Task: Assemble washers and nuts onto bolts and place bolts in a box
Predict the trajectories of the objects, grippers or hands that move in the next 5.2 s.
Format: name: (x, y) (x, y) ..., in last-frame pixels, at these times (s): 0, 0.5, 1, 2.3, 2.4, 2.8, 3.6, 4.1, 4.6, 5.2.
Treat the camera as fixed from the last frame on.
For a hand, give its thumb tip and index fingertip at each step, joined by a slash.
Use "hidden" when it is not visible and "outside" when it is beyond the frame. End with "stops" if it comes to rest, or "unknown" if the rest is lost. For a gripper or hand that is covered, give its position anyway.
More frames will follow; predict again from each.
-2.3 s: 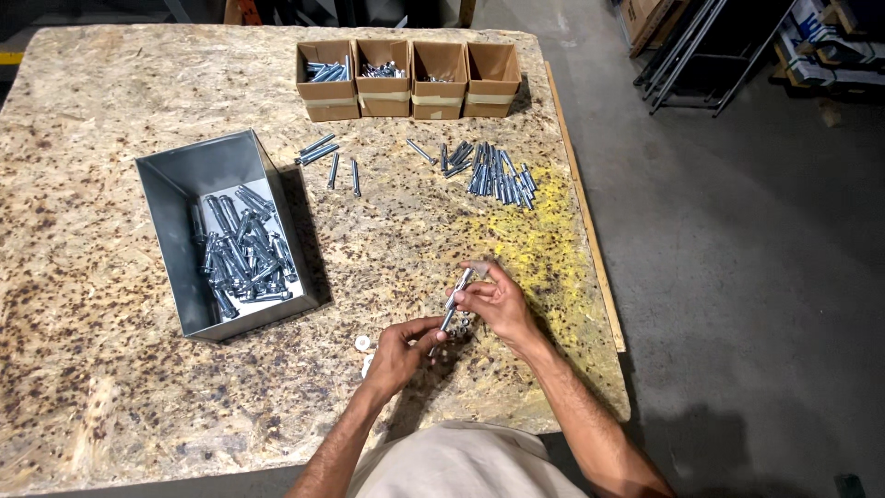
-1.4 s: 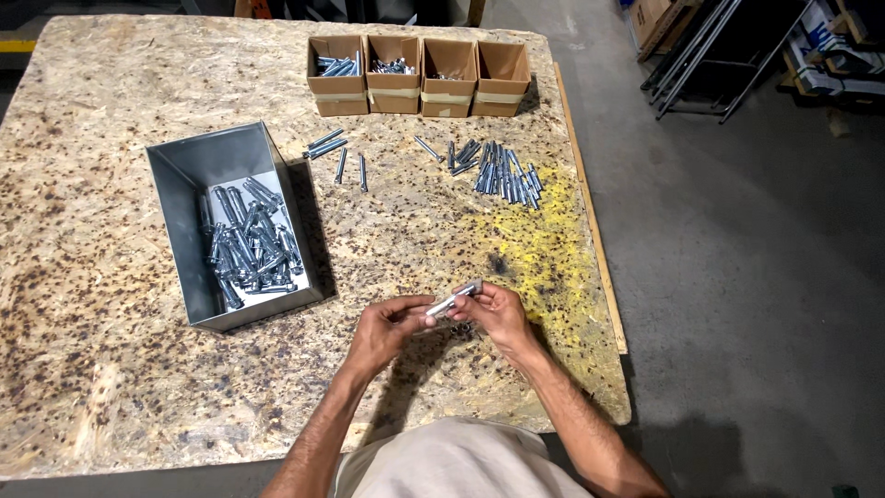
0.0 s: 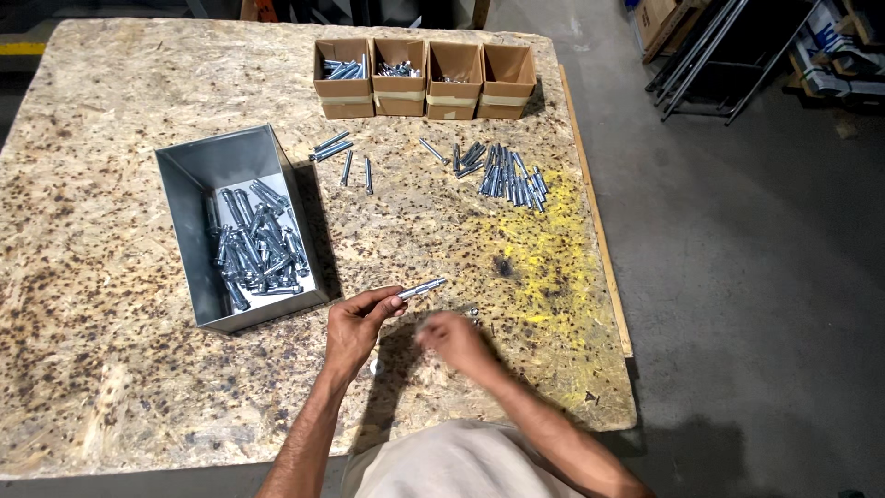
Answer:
steel sleeve anchor bolt: (419, 289) (435, 287) (437, 286) (446, 290) (447, 290) (445, 294) (448, 292) (448, 290) (449, 292) (458, 300)
flat metal washer: (422, 336) (457, 282) (457, 281) hidden hidden hidden hidden hidden hidden hidden
left hand: (402, 299)/(399, 284) (415, 298)/(414, 284) (416, 297)/(414, 282) (421, 300)/(422, 288) (420, 299)/(422, 285) (422, 299)/(424, 285) (423, 299)/(424, 285) (421, 299)/(423, 284) (422, 299)/(424, 285) (430, 312)/(436, 300)
right hand: (417, 347)/(421, 349) (464, 288)/(463, 278) (487, 281)/(492, 264) (475, 288)/(471, 274) (476, 290)/(472, 274) (479, 293)/(471, 283) (474, 288)/(472, 280) (472, 299)/(472, 277) (476, 294)/(473, 280) (480, 298)/(475, 287)

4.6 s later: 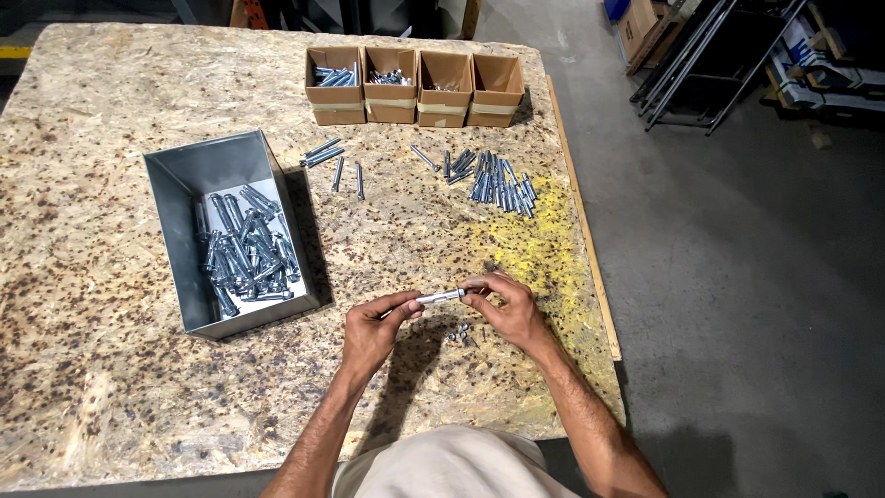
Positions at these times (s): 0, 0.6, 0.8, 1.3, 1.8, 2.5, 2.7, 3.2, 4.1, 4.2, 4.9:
steel sleeve anchor bolt: (440, 297) (448, 306) (452, 308) (379, 264) (236, 240) hidden hidden hidden hidden hidden hidden
steel bolt: (359, 181) (359, 181) (359, 181) (359, 181) (359, 181) (359, 181) (359, 181) (357, 171) (447, 297) (451, 309) (468, 315)
small hex nut: (462, 293) (470, 298) (473, 300) (398, 256) hidden hidden hidden hidden hidden hidden hidden
left hand: (413, 305)/(415, 291) (421, 318)/(426, 306) (422, 320)/(434, 316) (367, 289)/(372, 281) (254, 247)/(255, 243) (304, 225)/(305, 216) (349, 215)/(350, 207) (356, 203)/(358, 193) (435, 320)/(438, 307) (438, 333)/(444, 319) (451, 336)/(459, 321)
right hand: (466, 300)/(463, 285) (470, 304)/(465, 293) (476, 304)/(473, 293) (479, 299)/(482, 270) (506, 311)/(505, 292) (486, 322)/(483, 306) (487, 317)/(483, 303) (496, 313)/(491, 301) (467, 301)/(460, 285) (468, 300)/(459, 290) (478, 300)/(470, 301)

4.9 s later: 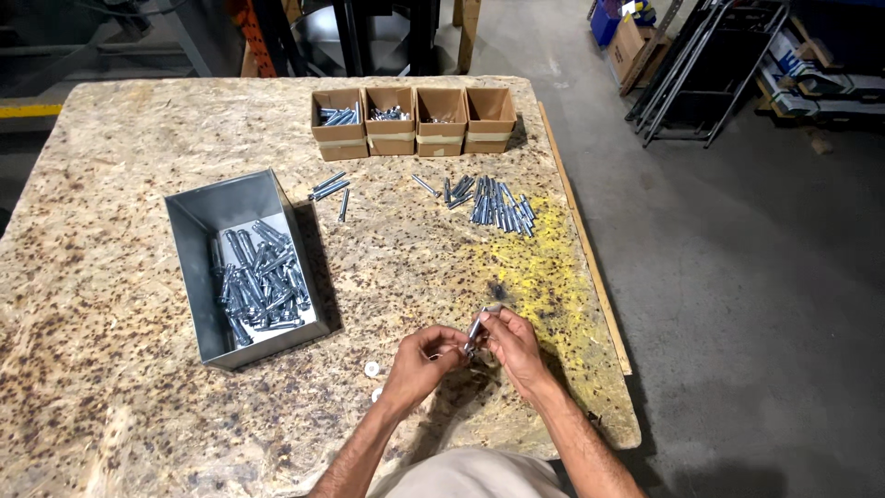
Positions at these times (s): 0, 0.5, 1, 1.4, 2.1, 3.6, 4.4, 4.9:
steel bolt: (473, 333) (458, 316) (450, 315) (458, 330) (453, 327) (458, 341) (447, 337) (441, 334)
left hand: (458, 355)/(466, 340) (448, 344)/(450, 331) (440, 339)/(441, 327) (447, 350)/(449, 335) (434, 340)/(436, 325) (445, 357)/(452, 348) (437, 348)/(442, 337) (430, 347)/(436, 337)
right hand: (483, 319)/(476, 320) (521, 296)/(485, 311) (504, 315)/(496, 312) (473, 317)/(468, 309) (473, 322)/(468, 320) (476, 333)/(471, 327) (478, 366)/(475, 358) (479, 372)/(479, 359)

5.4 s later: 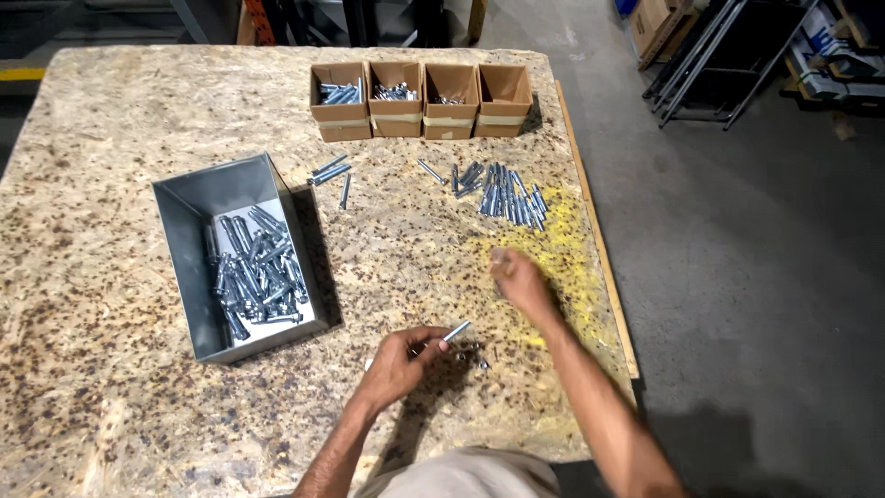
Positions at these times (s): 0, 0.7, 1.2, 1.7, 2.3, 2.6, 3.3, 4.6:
steel bolt: (454, 333) (442, 323) (446, 333) (443, 352) (447, 343) (440, 339) (443, 341) (456, 343)
steel anchor sleeve: hidden (501, 200) (501, 265) (498, 312) (509, 328) (497, 320) (507, 313) (474, 335)
left hand: (441, 345)/(447, 337) (433, 335)/(438, 324) (435, 348)/(441, 334) (433, 367)/(438, 352) (435, 357)/(442, 344) (427, 355)/(432, 341) (431, 355)/(436, 342) (440, 356)/(445, 340)
right hand: (488, 274)/(492, 269) (485, 225)/(494, 180) (488, 280)/(502, 243) (485, 328)/(492, 300) (500, 330)/(504, 318) (486, 330)/(493, 310) (499, 323)/(498, 305) (471, 342)/(466, 324)

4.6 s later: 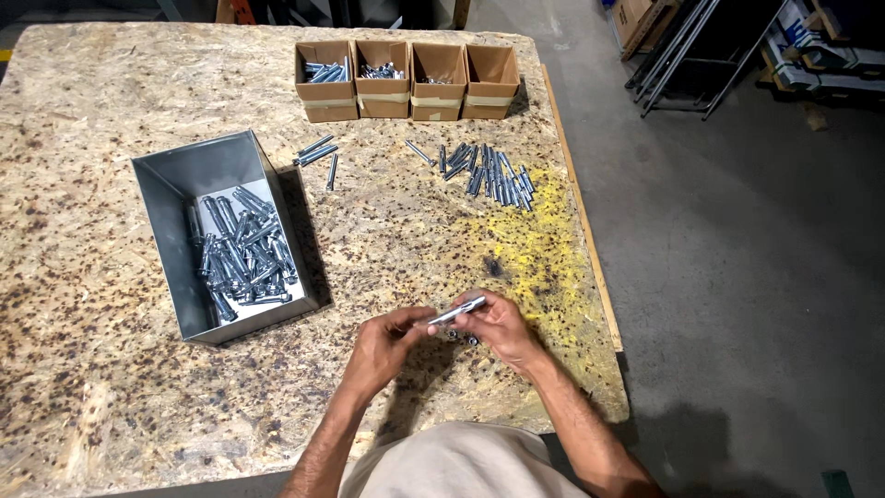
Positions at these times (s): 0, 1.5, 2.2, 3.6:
steel bolt: (445, 317) (398, 305) (414, 307) (426, 304)
steel anchor sleeve: (463, 308) (402, 304) (417, 306) (430, 303)
left hand: (430, 328)/(434, 314) (381, 321)/(378, 306) (393, 320)/(391, 304) (405, 316)/(405, 300)
right hand: (460, 317)/(455, 300) (367, 379)/(365, 378) (453, 303)/(455, 292) (468, 356)/(467, 343)

